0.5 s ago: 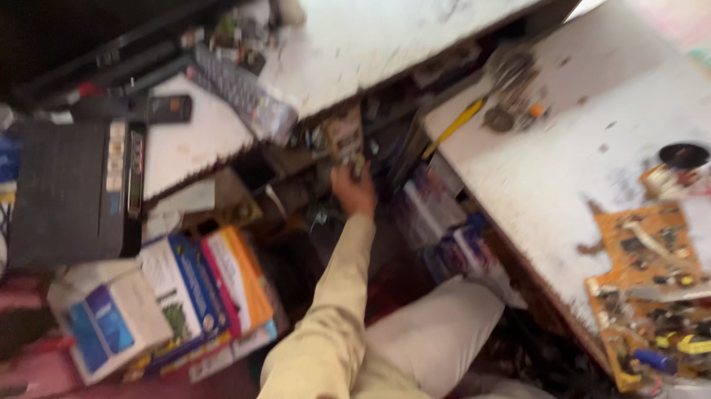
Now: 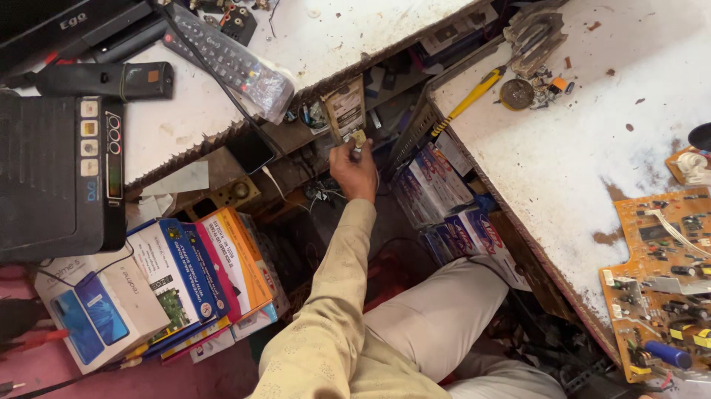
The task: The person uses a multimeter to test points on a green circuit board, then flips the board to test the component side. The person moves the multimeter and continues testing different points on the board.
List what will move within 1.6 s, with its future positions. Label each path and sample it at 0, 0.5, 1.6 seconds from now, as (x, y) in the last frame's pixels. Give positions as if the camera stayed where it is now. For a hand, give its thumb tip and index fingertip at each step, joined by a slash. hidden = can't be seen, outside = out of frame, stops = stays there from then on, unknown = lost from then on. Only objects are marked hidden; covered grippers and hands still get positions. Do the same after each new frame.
left hand: (368, 139)/(355, 137) (360, 130)/(352, 133) outside

